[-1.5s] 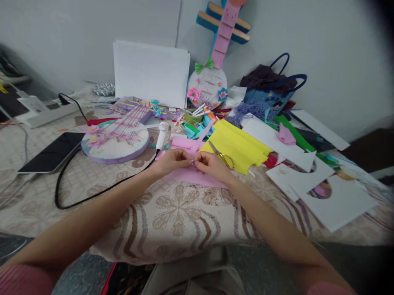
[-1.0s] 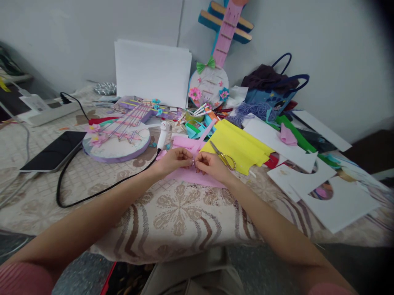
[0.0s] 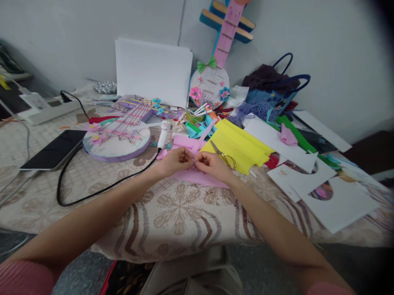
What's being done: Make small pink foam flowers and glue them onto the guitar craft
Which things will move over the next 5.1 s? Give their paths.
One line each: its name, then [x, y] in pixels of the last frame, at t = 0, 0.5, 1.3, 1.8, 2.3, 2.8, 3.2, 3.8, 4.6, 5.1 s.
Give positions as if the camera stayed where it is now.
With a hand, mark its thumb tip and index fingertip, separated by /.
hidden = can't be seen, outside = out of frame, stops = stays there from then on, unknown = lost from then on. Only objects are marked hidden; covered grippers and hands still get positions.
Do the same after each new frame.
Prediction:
right hand: [197, 164]/[197, 165] [198, 159]/[199, 161] [199, 160]/[200, 161] [198, 160]/[199, 161] [198, 159]/[200, 160] [197, 159]/[200, 161] [195, 160]/[197, 163] [195, 163]/[197, 163] [203, 157]/[203, 160] [221, 160]/[227, 159]

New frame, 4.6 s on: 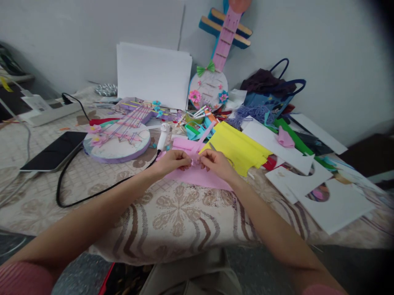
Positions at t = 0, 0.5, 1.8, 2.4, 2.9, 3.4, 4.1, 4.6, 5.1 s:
gold-handled scissors: [219, 156] [219, 158] [207, 153] [196, 162] [195, 162] [195, 162] [195, 162] [200, 155] [204, 153]
small pink foam piece: [193, 161] [192, 161] [194, 160] [189, 151] [188, 149] [187, 149] [187, 148] [194, 158] [195, 166]
left hand: [193, 162]/[190, 165] [193, 160]/[189, 163] [195, 160]/[191, 164] [188, 148]/[185, 152] [187, 148]/[184, 151] [187, 148]/[184, 151] [186, 147]/[184, 151] [193, 155]/[189, 158] [196, 167]/[193, 168]
right hand: [202, 159]/[202, 162] [219, 162]/[225, 161] [197, 162]/[199, 166] [193, 166]/[199, 176] [192, 167]/[199, 177] [193, 168]/[200, 176] [191, 169]/[198, 177] [195, 161]/[200, 170] [199, 165]/[199, 169]

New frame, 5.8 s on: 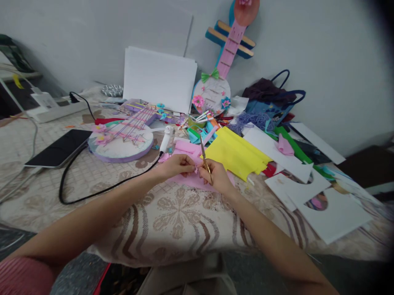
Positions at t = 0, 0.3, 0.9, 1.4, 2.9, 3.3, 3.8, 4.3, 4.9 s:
gold-handled scissors: [205, 160] [205, 160] [208, 158] [206, 158] [197, 166] stops
small pink foam piece: [196, 169] [197, 168] [196, 168] [196, 169] [190, 153] stops
left hand: [197, 169]/[193, 168] [197, 170]/[194, 167] [196, 170]/[195, 165] [199, 169]/[193, 171] [190, 153]/[187, 154] stops
right hand: [199, 170]/[200, 170] [199, 169]/[199, 170] [200, 167]/[203, 172] [200, 169]/[201, 171] [193, 171]/[199, 180] stops

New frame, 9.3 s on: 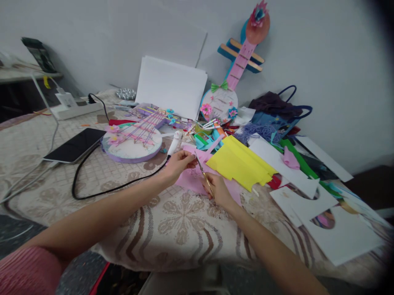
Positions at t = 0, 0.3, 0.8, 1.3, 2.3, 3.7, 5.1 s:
gold-handled scissors: [204, 173] [204, 173] [203, 173] [204, 172] [206, 173] [213, 165] [206, 172]
small pink foam piece: [196, 157] [196, 157] [196, 158] [197, 158] [198, 161] [202, 171] [200, 164]
left hand: [196, 156]/[193, 159] [196, 155]/[193, 158] [196, 155]/[193, 157] [197, 156]/[193, 158] [197, 157]/[193, 158] [200, 170]/[201, 165] [199, 161]/[195, 162]
right hand: [200, 180]/[206, 187] [200, 178]/[207, 187] [199, 178]/[206, 187] [202, 175]/[207, 187] [202, 177]/[209, 186] [206, 173]/[207, 176] [203, 176]/[206, 185]

